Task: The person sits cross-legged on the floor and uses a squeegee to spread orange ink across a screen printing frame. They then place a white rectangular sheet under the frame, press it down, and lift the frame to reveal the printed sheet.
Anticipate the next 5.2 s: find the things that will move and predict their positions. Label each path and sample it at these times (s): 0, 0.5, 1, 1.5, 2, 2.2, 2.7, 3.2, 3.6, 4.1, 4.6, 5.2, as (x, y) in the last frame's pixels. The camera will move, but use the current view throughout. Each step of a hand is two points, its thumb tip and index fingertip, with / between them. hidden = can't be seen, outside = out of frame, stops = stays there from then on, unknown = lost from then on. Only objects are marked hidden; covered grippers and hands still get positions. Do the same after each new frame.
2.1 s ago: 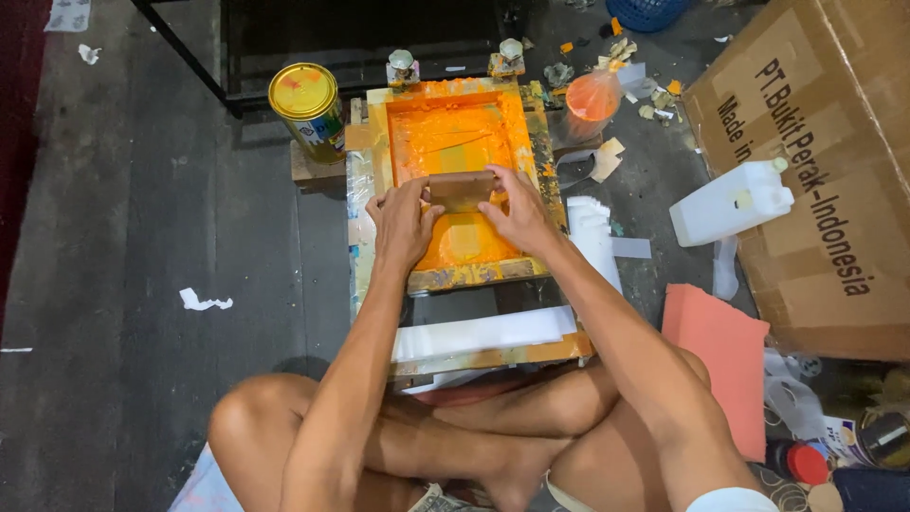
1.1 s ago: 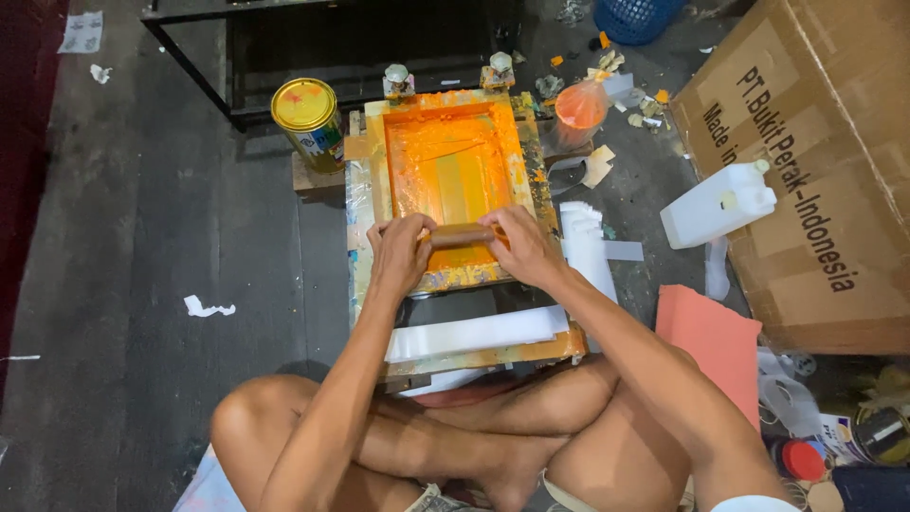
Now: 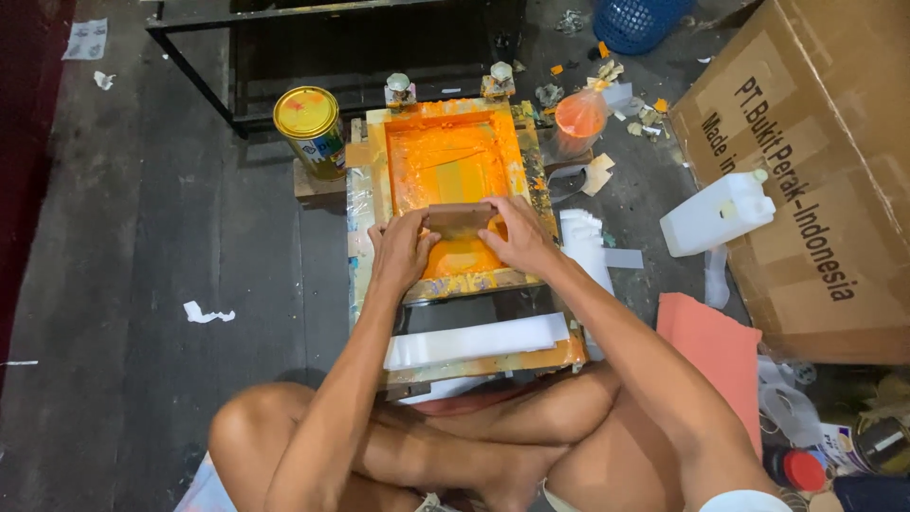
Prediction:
brown wooden squeegee: (458, 219) (455, 203) (454, 235) (458, 250) (456, 225) (454, 201) (455, 202) (462, 259) (474, 242) (522, 222) stops
orange-inked screen printing frame: (455, 191) (455, 191) (455, 191) (455, 191) (455, 191) (455, 191) (455, 191) (455, 191) (455, 191) (455, 191) (451, 176) (450, 164)
left hand: (439, 236)/(430, 215) (426, 210)/(430, 198) (424, 244)/(429, 231) (435, 271)/(428, 256) (436, 247)/(428, 231) (433, 224)/(423, 203) (421, 207)/(428, 200) (427, 272)/(435, 266) (439, 281)/(423, 243) (408, 308)/(375, 257) (396, 269)/(359, 230) (388, 239)/(345, 204)
right hand: (481, 232)/(480, 205) (477, 197)/(478, 188) (477, 235)/(480, 225) (487, 259)/(477, 228) (477, 243)/(480, 189) (473, 219)/(477, 170) (477, 204)/(475, 193) (492, 266)/(488, 250) (485, 261)/(491, 246) (520, 237)/(547, 225) (472, 317)/(470, 316) (464, 310)/(476, 318)

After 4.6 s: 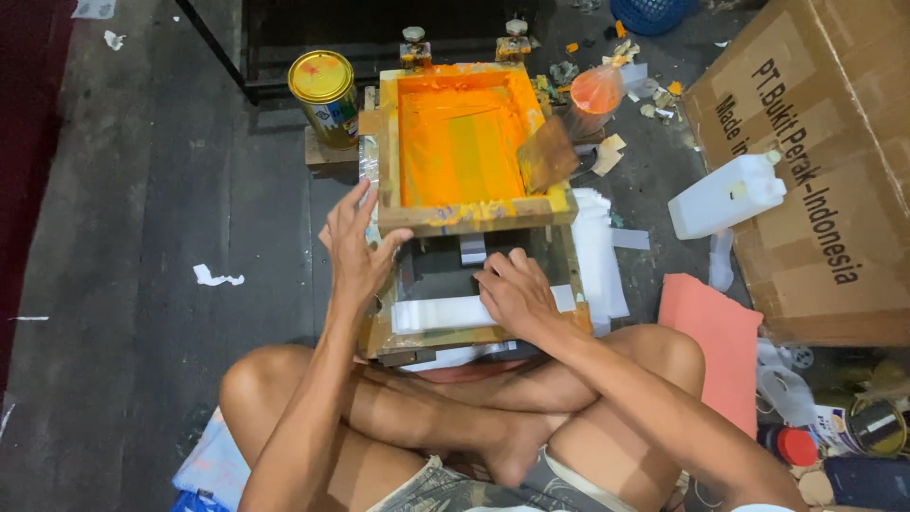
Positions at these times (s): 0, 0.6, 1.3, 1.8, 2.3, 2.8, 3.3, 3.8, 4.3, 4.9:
orange-inked screen printing frame: (466, 146) (466, 133) (462, 159) (466, 166) stops
translucent white strip: (472, 246) (476, 240) (404, 196) (303, 219) (300, 257) (311, 268) (310, 279) stops
left hand: (412, 231)/(376, 192) (406, 200)/(363, 164) (407, 273)/(389, 240) (301, 243)/(307, 241) (293, 265)/(298, 262) (303, 290)/(306, 284) (297, 310)/(300, 309) (320, 256)/(325, 257) (473, 285)/(484, 280) (486, 312)/(490, 298)
right hand: (484, 286)/(482, 285) (477, 277)/(488, 285) (452, 185)/(454, 185) (314, 277)/(308, 274) (324, 280)/(319, 269) (315, 310)/(317, 286) (326, 316)/(324, 292) (345, 290)/(330, 260) (511, 279)/(497, 265) (539, 303)/(531, 290)

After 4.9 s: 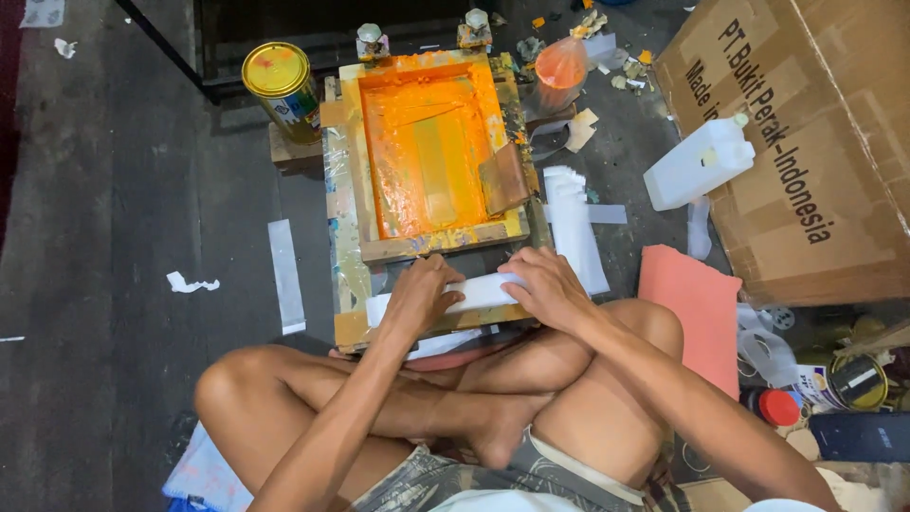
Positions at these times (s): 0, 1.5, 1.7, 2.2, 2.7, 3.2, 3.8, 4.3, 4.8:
orange-inked screen printing frame: (432, 152) (432, 152) (432, 152) (432, 152) (432, 152) (432, 152) (428, 151) (424, 105) (420, 98)
translucent white strip: hidden (456, 268) (466, 247) (539, 261) (535, 261) (523, 272) (506, 319) (435, 218) (442, 199)
left hand: (457, 298)/(461, 284) (435, 281)/(440, 271) (437, 279)/(441, 272) (469, 305)/(456, 261) (462, 314)/(468, 283) (453, 295)/(451, 265) (373, 260)/(360, 245) (335, 181)/(311, 151) (320, 163)/(297, 130)
right hand: (509, 285)/(501, 272) (490, 238)/(496, 216) (489, 232)/(501, 215) (537, 235)/(545, 212) (548, 246)/(548, 224) (525, 260)/(526, 232) (496, 284)/(484, 281) (471, 269)/(453, 255) (462, 267)/(453, 255)

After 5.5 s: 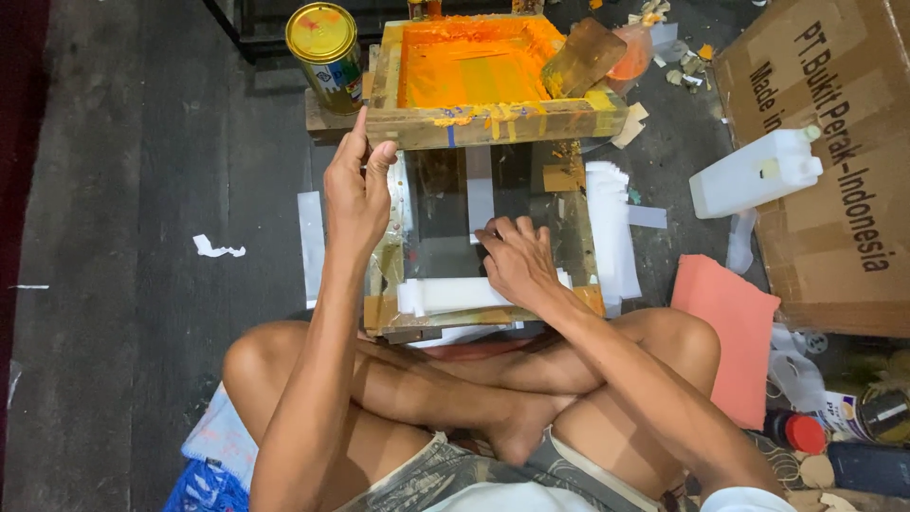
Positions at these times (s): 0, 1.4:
orange-inked screen printing frame: (481, 78) (485, 108)
translucent white strip: (481, 189) (484, 216)
left hand: (381, 143)/(360, 106) (397, 197)/(377, 161)
right hand: (492, 258)/(479, 240) (498, 276)/(479, 270)

